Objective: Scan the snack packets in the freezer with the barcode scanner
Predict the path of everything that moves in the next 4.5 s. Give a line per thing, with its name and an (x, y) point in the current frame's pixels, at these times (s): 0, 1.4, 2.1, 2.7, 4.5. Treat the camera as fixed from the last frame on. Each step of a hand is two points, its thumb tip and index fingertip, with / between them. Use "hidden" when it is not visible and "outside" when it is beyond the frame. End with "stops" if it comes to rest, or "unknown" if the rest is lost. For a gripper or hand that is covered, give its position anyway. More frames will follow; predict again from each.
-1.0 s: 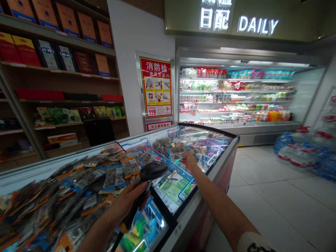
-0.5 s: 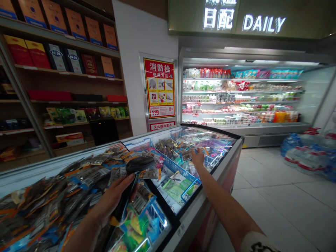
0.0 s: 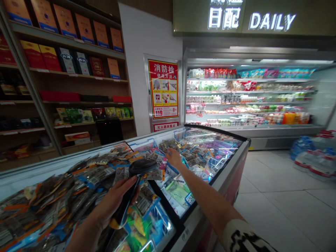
black and yellow barcode scanner: (134, 178) (139, 182) (128, 179) (112, 179) (128, 182)
blue-edged snack packet: hidden (171, 158) (189, 153) hidden hidden
left hand: (139, 176)/(140, 188) (144, 180)/(142, 196) (133, 175)/(132, 186) (116, 173)/(120, 183) (134, 177)/(131, 194)
right hand: (167, 153)/(167, 149) (178, 156)/(179, 156) (194, 150)/(194, 148) (96, 251)/(94, 212) (167, 157)/(168, 155)

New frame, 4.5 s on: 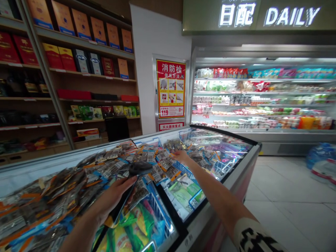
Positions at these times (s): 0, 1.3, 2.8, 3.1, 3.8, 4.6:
black and yellow barcode scanner: (132, 181) (144, 182) (138, 182) (133, 182) (130, 184) (142, 185)
orange-edged snack packet: (165, 156) (181, 154) hidden hidden hidden hidden
orange-edged snack packet: hidden hidden (171, 171) (171, 171) (172, 173) (179, 157)
left hand: (139, 175)/(135, 193) (151, 180)/(148, 194) (145, 181)/(141, 196) (137, 180)/(134, 197) (137, 183)/(133, 197) (148, 184)/(144, 197)
right hand: (172, 157)/(173, 155) (187, 155)/(188, 154) (207, 149)/(206, 148) (209, 150)/(210, 146) (170, 170)/(171, 166) (181, 159)/(183, 157)

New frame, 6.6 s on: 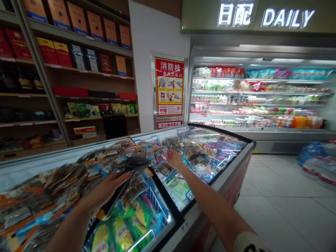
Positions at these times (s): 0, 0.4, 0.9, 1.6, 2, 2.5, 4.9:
black and yellow barcode scanner: (127, 175) (133, 178) (142, 180) (143, 181) (141, 182) (134, 177) (130, 179)
blue-edged snack packet: (164, 169) (165, 164) (170, 160) (176, 156) (176, 156) (184, 152) hidden
left hand: (134, 174)/(131, 187) (140, 175)/(134, 191) (149, 178)/(145, 191) (148, 181)/(144, 193) (144, 181)/(143, 194) (140, 175)/(136, 192) (137, 174)/(131, 190)
right hand: (165, 160)/(167, 153) (169, 167)/(172, 163) unknown

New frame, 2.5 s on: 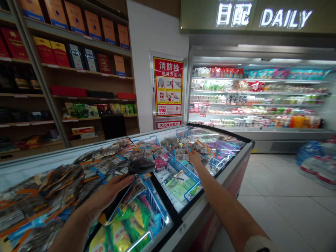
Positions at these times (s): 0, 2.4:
right hand: (187, 150)/(185, 153) (173, 154)/(174, 150)

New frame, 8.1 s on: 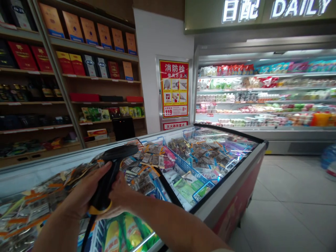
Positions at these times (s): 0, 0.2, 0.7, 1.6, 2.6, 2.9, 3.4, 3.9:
black and yellow barcode scanner: (112, 168) (117, 169) (126, 170) (139, 176) (157, 180) (156, 179) (152, 176) (146, 175)
blue-edged snack packet: hidden hidden hidden hidden (183, 154) (184, 153) (185, 152) (207, 153)
left hand: (116, 162)/(120, 175) (120, 164)/(123, 177) (131, 166)/(132, 181) (145, 171)/(142, 187) (162, 178)/(159, 190) (161, 178)/(157, 191) (156, 175)/(155, 187) (151, 171)/(150, 185)
right hand: (95, 217)/(95, 203) (114, 198)/(116, 182) unknown

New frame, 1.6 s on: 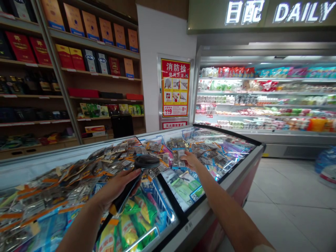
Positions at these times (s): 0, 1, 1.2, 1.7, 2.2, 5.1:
black and yellow barcode scanner: (137, 174) (155, 178) (154, 177) (150, 175) (145, 173) hidden
blue-edged snack packet: hidden (182, 153) (182, 153) (184, 152) (206, 154) hidden
left hand: (143, 169)/(140, 185) (160, 177)/(156, 189) (159, 177)/(154, 190) (154, 173)/(153, 185) (149, 170)/(148, 184) unknown

